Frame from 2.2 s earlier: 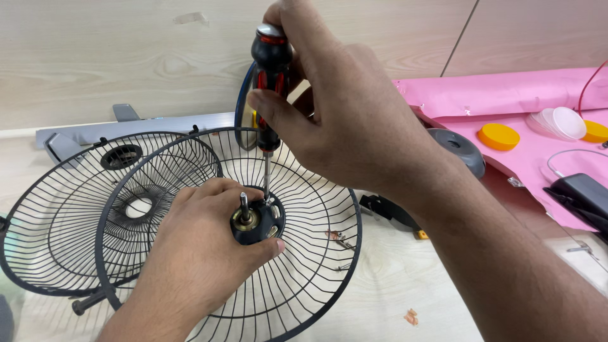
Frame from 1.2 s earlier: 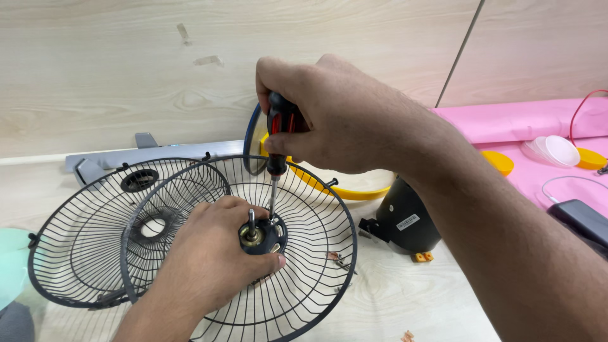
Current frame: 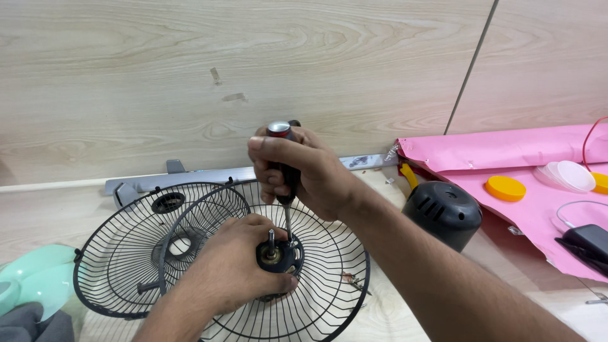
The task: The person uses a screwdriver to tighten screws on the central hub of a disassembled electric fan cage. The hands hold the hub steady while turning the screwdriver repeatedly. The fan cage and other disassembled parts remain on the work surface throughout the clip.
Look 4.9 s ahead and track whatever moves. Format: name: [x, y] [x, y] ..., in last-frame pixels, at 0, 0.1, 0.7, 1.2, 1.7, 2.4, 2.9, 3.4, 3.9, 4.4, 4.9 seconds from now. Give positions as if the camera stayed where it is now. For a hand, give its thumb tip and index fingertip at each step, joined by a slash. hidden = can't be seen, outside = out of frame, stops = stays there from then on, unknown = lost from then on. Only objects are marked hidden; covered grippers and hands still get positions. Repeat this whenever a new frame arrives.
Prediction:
red and black screwdriver: [284, 178] [281, 181] [283, 171] [293, 167] [304, 164] [296, 168] [307, 164] [315, 163] [316, 165] [302, 166] [307, 169]
left hand: [295, 291]/[279, 247] [293, 291]/[284, 252] [295, 293]/[283, 252] [297, 290]/[280, 246] [299, 287]/[277, 247] [301, 287]/[278, 242] [298, 284]/[272, 246] [300, 288]/[269, 249] [305, 285]/[270, 245] [305, 284]/[268, 243] [303, 276]/[265, 244]
right hand: [251, 136]/[266, 163] [259, 157]/[260, 182] [244, 149]/[271, 169] [294, 159]/[269, 145] [290, 189]/[314, 97] [301, 169]/[290, 121] [317, 179]/[307, 113] [316, 168]/[329, 106] [326, 173]/[326, 105] [312, 162]/[319, 108] [322, 170]/[315, 120]

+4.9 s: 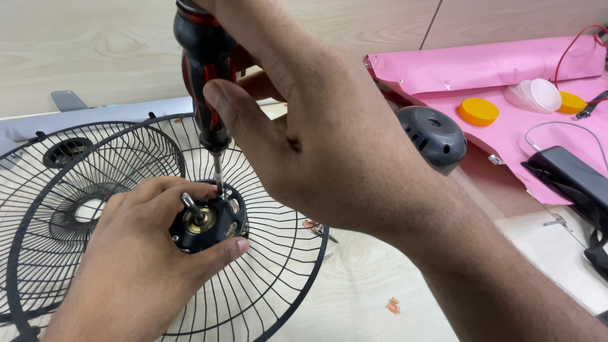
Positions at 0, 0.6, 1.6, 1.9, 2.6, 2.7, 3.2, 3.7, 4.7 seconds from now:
red and black screwdriver: [209, 90] [221, 90] [228, 93] [218, 96] [242, 87] [230, 88] [201, 100] [202, 86] [215, 92]
left hand: [246, 243]/[197, 207] [249, 246]/[199, 204] [240, 253]/[200, 211] [238, 255]/[196, 215] [236, 275]/[207, 198] [239, 275]/[205, 198] [249, 275]/[207, 193] [248, 273]/[205, 194] [239, 274]/[208, 201]
right hand: [239, 92]/outside [218, 74]/[210, 23] [242, 103]/outside [241, 115]/outside [249, 96]/outside [241, 92]/outside [199, 95]/outside [179, 84]/outside [190, 76]/[218, 23]

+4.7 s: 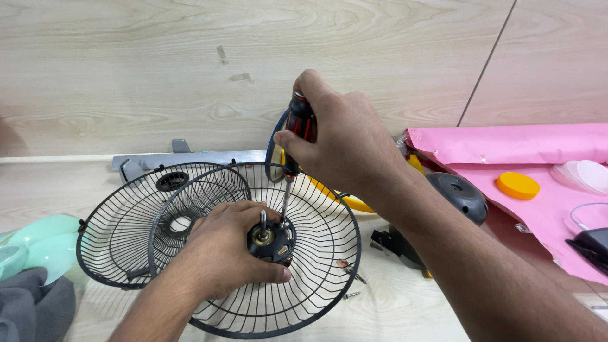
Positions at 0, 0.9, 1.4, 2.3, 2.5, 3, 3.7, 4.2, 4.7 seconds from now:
red and black screwdriver: [295, 147] [305, 153] [299, 149] [294, 146] [296, 146] [292, 145] [301, 143] [298, 143] [305, 153]
left hand: [290, 283]/[271, 224] [281, 275]/[251, 225] [282, 273]/[254, 226] [281, 277]/[261, 217] [281, 275]/[263, 214] [280, 276]/[260, 219] [283, 278]/[261, 219] [286, 278]/[262, 224] [283, 282]/[271, 222]
right hand: [282, 137]/[303, 106] [296, 136]/[314, 124] [297, 137]/[301, 114] [288, 140]/[297, 105] [287, 145]/[301, 105] [281, 142]/[285, 90] [288, 133]/[311, 115] [294, 129]/[290, 102] [306, 138]/[310, 118]

